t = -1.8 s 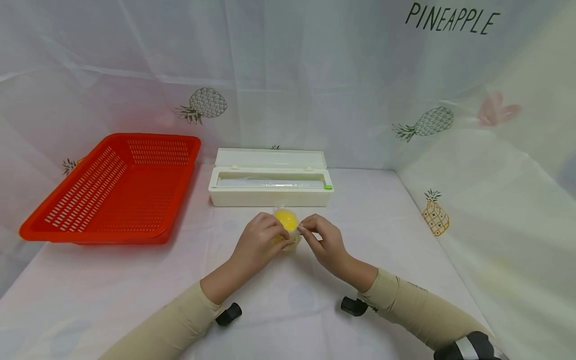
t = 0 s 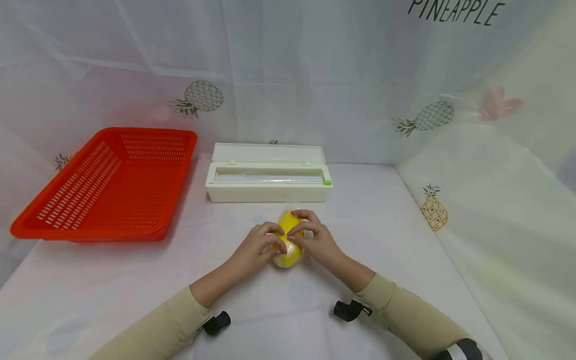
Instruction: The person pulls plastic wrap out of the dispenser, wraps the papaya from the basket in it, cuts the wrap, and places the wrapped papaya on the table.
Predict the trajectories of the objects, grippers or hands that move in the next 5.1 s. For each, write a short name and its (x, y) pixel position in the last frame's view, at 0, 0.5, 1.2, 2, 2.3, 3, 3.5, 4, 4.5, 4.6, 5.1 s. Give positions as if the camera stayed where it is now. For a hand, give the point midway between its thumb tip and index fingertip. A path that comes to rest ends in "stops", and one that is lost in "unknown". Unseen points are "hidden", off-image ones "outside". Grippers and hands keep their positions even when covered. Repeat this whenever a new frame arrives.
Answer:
yellow papaya in plastic wrap: (288, 240) (287, 240) (290, 240) (287, 236) (289, 239) (287, 244) (273, 233) (270, 227) (271, 225) stops
left hand: (284, 258) (283, 257) (283, 253) (271, 232) (276, 224) (273, 222) (267, 213) (266, 212) (271, 227) stops
right hand: (289, 238) (288, 246) (295, 248) (281, 231) (285, 227) (282, 231) (276, 216) (274, 210) (277, 209) (281, 210) (281, 244)

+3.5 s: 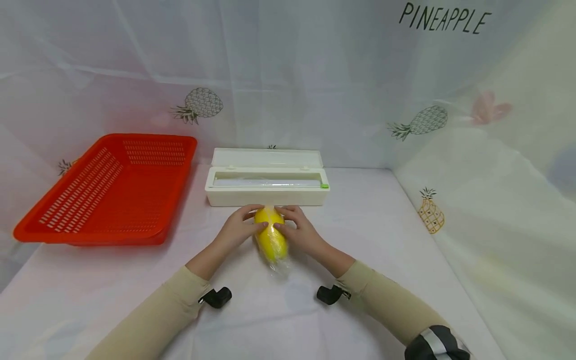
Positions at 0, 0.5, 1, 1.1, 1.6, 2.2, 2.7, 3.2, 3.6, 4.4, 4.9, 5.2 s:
yellow papaya in plastic wrap: (271, 235) (268, 230) (269, 228) (270, 228) (270, 224) (270, 223) stops
left hand: (265, 216) (265, 215) (269, 230) (269, 230) (271, 227) (272, 222) (271, 218) (272, 218) (274, 218) (273, 217) (277, 218) (280, 219)
right hand: (274, 218) (272, 213) (275, 212) (278, 212) (278, 246) (267, 261) (270, 278) (273, 256) (270, 256) (268, 268) (272, 264) (273, 260)

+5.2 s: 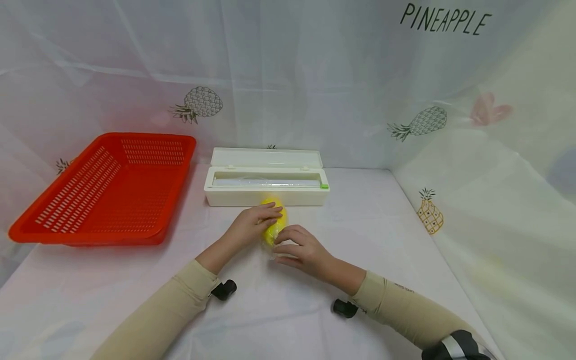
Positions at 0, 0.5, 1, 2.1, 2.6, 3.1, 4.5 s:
right hand: (274, 261) (278, 258) (284, 238) (288, 224) (287, 221) (283, 219) (280, 218)

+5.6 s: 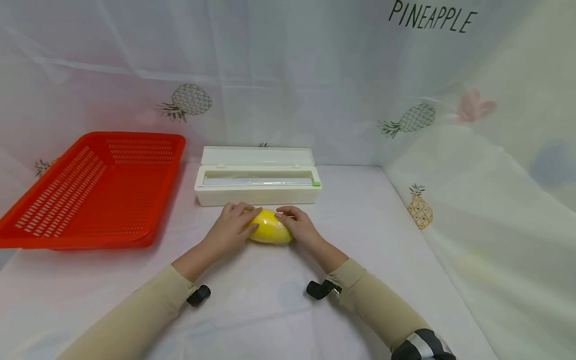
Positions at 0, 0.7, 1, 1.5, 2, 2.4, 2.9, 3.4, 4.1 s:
yellow papaya in plastic wrap: (269, 227) (264, 232) (264, 236) (266, 241) (260, 222) (259, 215) (260, 213) (257, 215) (254, 214)
left hand: (259, 219) (250, 225) (249, 233) (251, 244) (246, 221) (245, 212) stops
right hand: (277, 214) (273, 219) (276, 227) (278, 238) (273, 218) (273, 214) (274, 210) (272, 211) (264, 211)

